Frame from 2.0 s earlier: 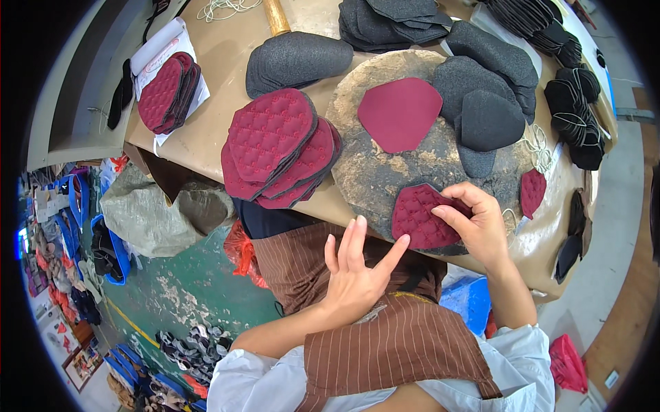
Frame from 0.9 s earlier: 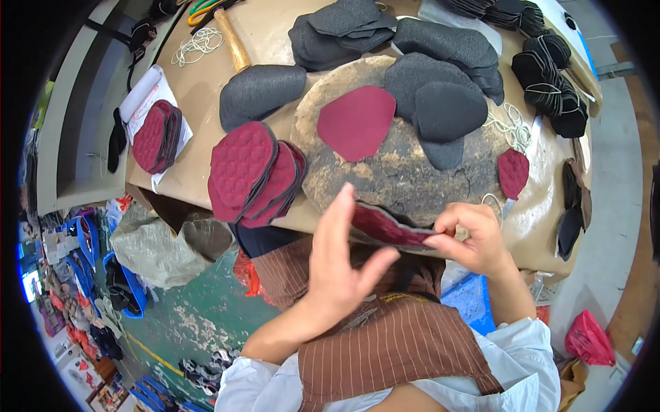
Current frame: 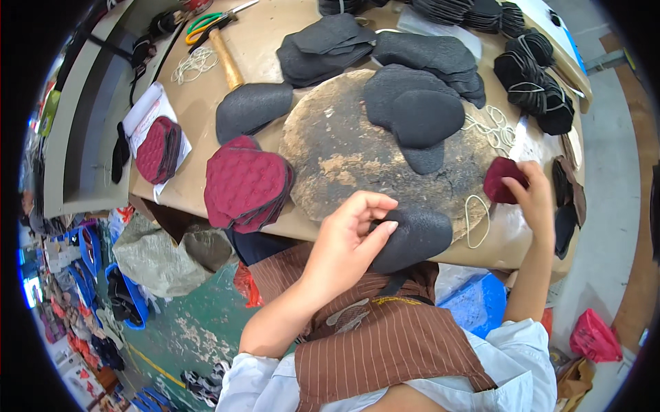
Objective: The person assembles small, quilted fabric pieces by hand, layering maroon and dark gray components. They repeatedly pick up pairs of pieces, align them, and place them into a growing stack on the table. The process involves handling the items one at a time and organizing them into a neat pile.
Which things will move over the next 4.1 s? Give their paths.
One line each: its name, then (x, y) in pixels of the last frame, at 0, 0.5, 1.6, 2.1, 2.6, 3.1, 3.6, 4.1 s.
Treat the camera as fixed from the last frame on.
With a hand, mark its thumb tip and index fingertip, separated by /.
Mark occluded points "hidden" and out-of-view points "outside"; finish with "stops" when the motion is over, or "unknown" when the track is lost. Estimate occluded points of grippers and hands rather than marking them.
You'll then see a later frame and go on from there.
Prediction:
smooth maroon and dark gray fabric piece: (409, 237) (372, 215) (372, 215) (400, 244) hidden hidden hidden hidden
maroon quilted fabric piece: (504, 180) (412, 228) (387, 218) (390, 218) (391, 210) (297, 184) (260, 176) (259, 201)
stack of maroon and gray quilted pieces: (249, 186) (249, 186) (249, 186) (249, 186) (249, 186) (249, 186) (260, 187) (258, 205)
left hand: (389, 224)/(388, 202) (367, 267)/(367, 244) (359, 272)/(371, 245) (383, 272)/(366, 249) (397, 264)/(418, 218) (200, 230)/(204, 210) (227, 173)/(240, 164) (252, 198)/(226, 179)
right hand: (508, 181)/(514, 164) (420, 213)/(417, 202) (388, 204)/(393, 196) (396, 206)/(402, 199) (411, 199)/(425, 199) (336, 164)/(332, 126) (254, 175)/(270, 145) (272, 219)/(259, 157)

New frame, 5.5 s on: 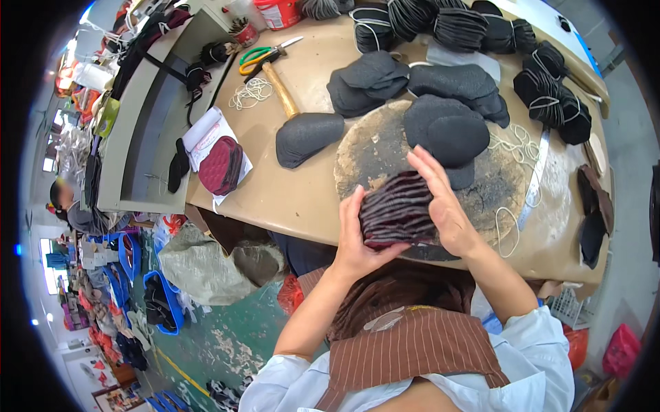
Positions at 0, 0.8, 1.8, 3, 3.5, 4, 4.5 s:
stack of maroon and gray quilted pieces: (398, 210) (399, 213) (401, 224) (402, 228) (467, 206) (564, 207) (562, 211)
stack of maroon and gray quilted pieces: (221, 166) (221, 166) (221, 166) (221, 166) (221, 166) (239, 158) (281, 175)
left hand: (403, 244)/(354, 187) (409, 254)/(355, 192) (413, 268)/(358, 205) (413, 260)/(365, 197) (351, 216)/(307, 162) (235, 157)/(230, 160) (275, 189)/(245, 163)
right hand: (422, 213)/(410, 160) (420, 268)/(417, 246) (412, 267)/(424, 211) (408, 261)/(415, 180) (478, 201)/(483, 172) (576, 183)/(581, 178) (508, 207)/(518, 167)

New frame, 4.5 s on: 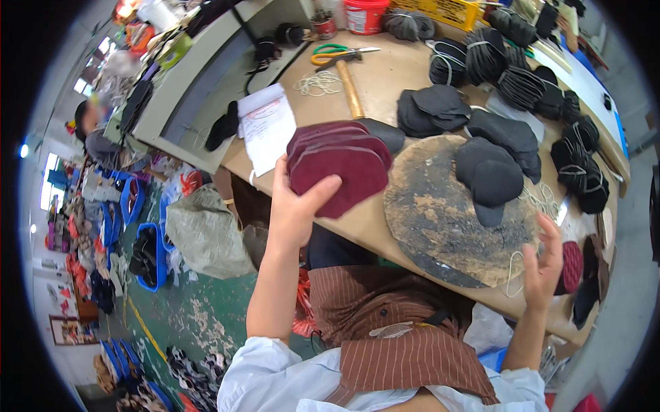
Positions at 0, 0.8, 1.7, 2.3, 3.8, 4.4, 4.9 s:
stack of maroon and gray quilted pieces: (568, 268) (568, 268) (568, 268) (568, 268) (551, 270) (462, 227) (477, 244)
stack of maroon and gray quilted pieces: (338, 167) (437, 237) (431, 241) (432, 241) (427, 236) (403, 206) (445, 195)
left hand: (337, 177)/(307, 145) (437, 266)/(419, 200) (432, 267)/(417, 200) (432, 266)/(419, 200) (433, 242)/(422, 215) (420, 235)/(378, 210) (447, 286)/(411, 173)
right hand: (525, 249)/(540, 217) (450, 268)/(473, 226) (446, 274)/(455, 241) (443, 271)/(458, 236) (548, 270)/(563, 259) (483, 227)/(445, 199) (464, 254)/(486, 198)

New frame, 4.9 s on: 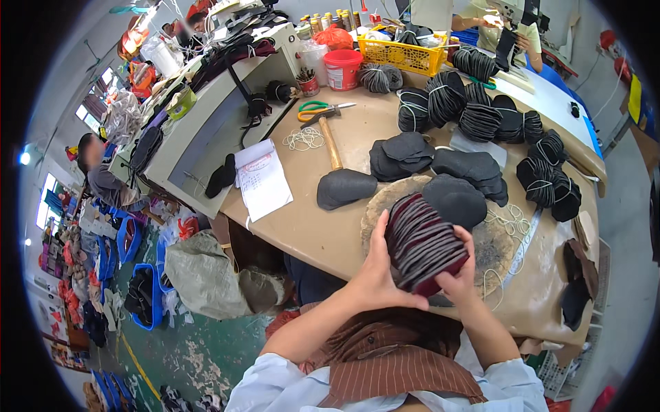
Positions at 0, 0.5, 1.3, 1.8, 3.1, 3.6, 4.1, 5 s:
stack of maroon and gray quilted pieces: (435, 260) (432, 272) (425, 285) (414, 293) (426, 274) (603, 176) (574, 179) (584, 190)
stack of maroon and gray quilted pieces: (415, 227) (419, 244) (387, 298) (401, 310) (412, 250) (600, 179) (571, 177) (574, 177)
white elastic loop: (493, 288) hidden hidden (433, 283) (422, 275) (605, 173) (581, 182) (582, 182)
left hand: (422, 304)/(380, 210) (425, 286)/(404, 234) (364, 307)/(396, 290) (387, 317)/(417, 287) (424, 298)/(386, 239) (399, 284)/(385, 252) (395, 284)/(382, 255) (348, 284)/(332, 263)
right hand: (434, 275)/(451, 225) (447, 268)/(446, 233) (431, 274)/(424, 262) (437, 316)/(413, 237) (439, 283)/(435, 234) (602, 177)/(606, 172) (575, 183)/(594, 181) (600, 249)/(608, 243)

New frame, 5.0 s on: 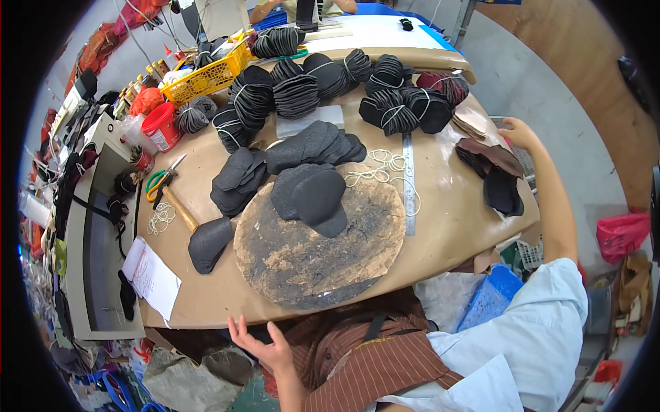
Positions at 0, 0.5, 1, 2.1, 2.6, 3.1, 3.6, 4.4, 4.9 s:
left hand: (269, 325)/(241, 317) (263, 333)/(237, 328) (301, 388)/(279, 393) outside outside outside unknown
right hand: (498, 130)/(504, 120) (397, 333)/(355, 294) outside (249, 344)/(238, 334) (198, 407)/(198, 401) (177, 391)/(183, 386) outside outside unknown

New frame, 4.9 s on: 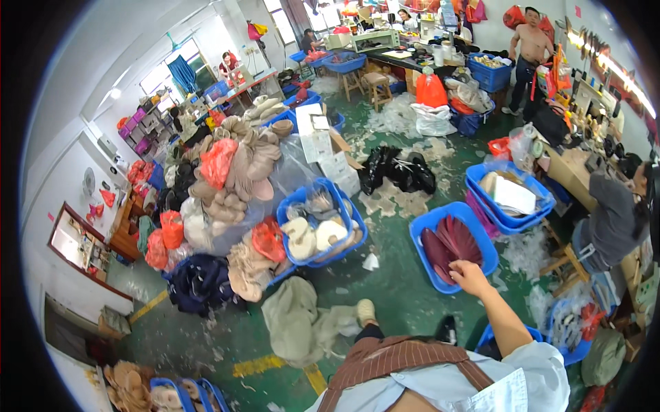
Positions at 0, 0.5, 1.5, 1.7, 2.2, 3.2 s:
left hand: (348, 389)/(348, 392) (306, 195)/(305, 197) (331, 90)/(328, 91) (340, 69)/(339, 70) (312, 90)/(312, 93) (326, 64)/(326, 66)
right hand: (454, 275)/(454, 269) (476, 271)/(474, 272) (391, 85)/(392, 89) (406, 97)/(406, 100) (398, 92)/(399, 94) (369, 85)/(369, 88)

